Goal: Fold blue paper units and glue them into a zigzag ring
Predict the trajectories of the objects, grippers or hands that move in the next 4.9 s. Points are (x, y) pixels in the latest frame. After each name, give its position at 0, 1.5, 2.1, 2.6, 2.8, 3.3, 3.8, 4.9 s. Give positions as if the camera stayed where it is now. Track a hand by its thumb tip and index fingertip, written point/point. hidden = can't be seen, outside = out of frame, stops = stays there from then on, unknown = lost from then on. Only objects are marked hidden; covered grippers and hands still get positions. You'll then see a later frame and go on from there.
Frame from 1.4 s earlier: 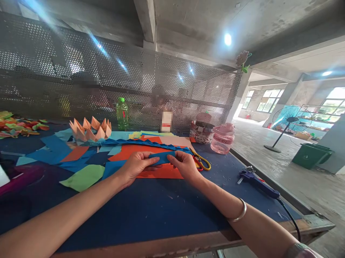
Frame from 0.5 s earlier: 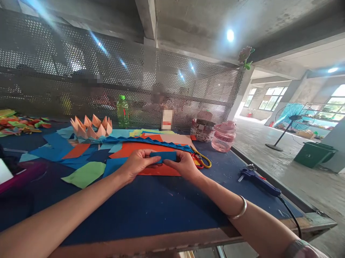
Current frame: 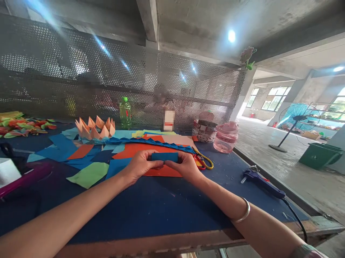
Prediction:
left hand: (166, 162)/(164, 160) (163, 159)/(159, 152) (165, 166)/(163, 160) (162, 165)/(158, 157) (162, 164)/(159, 158) (160, 162)/(156, 157) (160, 162)/(153, 156) (163, 158)/(161, 157)
right hand: (166, 162)/(170, 164) (169, 159)/(172, 155) (165, 166)/(166, 157) (166, 165)/(168, 155) (167, 164)/(169, 155) (169, 162)/(172, 155) (171, 161)/(173, 156) (171, 156)/(170, 151)

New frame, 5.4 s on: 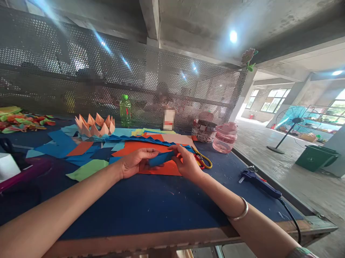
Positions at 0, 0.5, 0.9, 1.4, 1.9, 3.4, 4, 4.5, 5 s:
small blue paper square: (162, 158) (162, 160) (163, 161) (160, 162) (159, 159) (160, 151) (163, 149) (166, 149) (167, 150)
left hand: (160, 152)/(162, 153) (161, 154)/(164, 155) (165, 164)/(170, 154) (164, 170)/(168, 166) (162, 165)/(161, 164) (163, 158)/(162, 157) (163, 158)/(163, 152) (164, 158)/(166, 153) (166, 161)/(167, 153)
right hand: (174, 158)/(169, 150) (176, 155)/(170, 148) (175, 156)/(169, 148) (172, 158)/(165, 149) (166, 165)/(155, 160) (165, 161)/(166, 160) (166, 160)/(166, 160) (167, 158)/(171, 161) (168, 158)/(171, 162)

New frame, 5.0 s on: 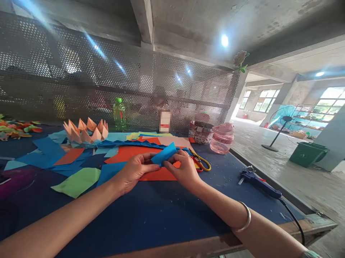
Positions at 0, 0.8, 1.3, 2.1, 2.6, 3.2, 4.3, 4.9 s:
left hand: (163, 167)/(164, 158) (162, 164)/(162, 160) (161, 163)/(159, 160) (163, 163)/(161, 164) (164, 162)/(157, 168) stops
right hand: (165, 163)/(169, 167) (164, 161)/(177, 146) (161, 164)/(162, 163) (162, 164)/(161, 163) (165, 161)/(164, 165) (164, 161)/(165, 164) (166, 160)/(167, 165) (171, 154)/(169, 162)

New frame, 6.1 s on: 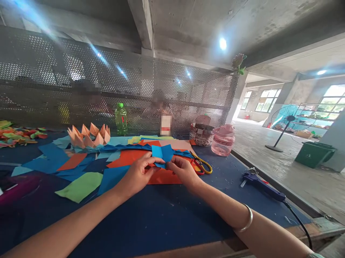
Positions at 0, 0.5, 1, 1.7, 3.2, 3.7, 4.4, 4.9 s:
left hand: (160, 166)/(166, 163) (162, 168)/(165, 168) (164, 169)/(164, 170) (163, 164)/(163, 163) (164, 165)/(164, 164) (163, 163)/(159, 169) (163, 163)/(160, 168) (162, 161)/(160, 166)
right hand: (167, 163)/(170, 168) (165, 164)/(165, 173) (165, 165)/(165, 173) (164, 168)/(164, 175) (162, 170)/(163, 178) (161, 170)/(165, 177) stops

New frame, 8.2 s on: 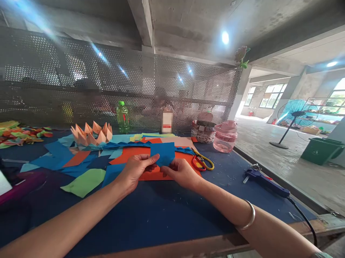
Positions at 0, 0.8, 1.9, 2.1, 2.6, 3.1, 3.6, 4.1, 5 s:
left hand: (161, 156)/(155, 164) (164, 159)/(162, 166) (162, 157)/(157, 164) (165, 163)/(159, 168) (165, 162)/(159, 167) (165, 159)/(162, 162) (166, 162)/(163, 166) (158, 154)/(156, 157) (161, 155)/(161, 154)
right hand: (161, 169)/(163, 177) (159, 171)/(163, 178) (162, 167)/(165, 175) (162, 167)/(164, 175) (163, 168)/(164, 175) (167, 157)/(168, 165) (165, 161)/(165, 166) (173, 160)/(176, 145) (168, 160)/(170, 162)

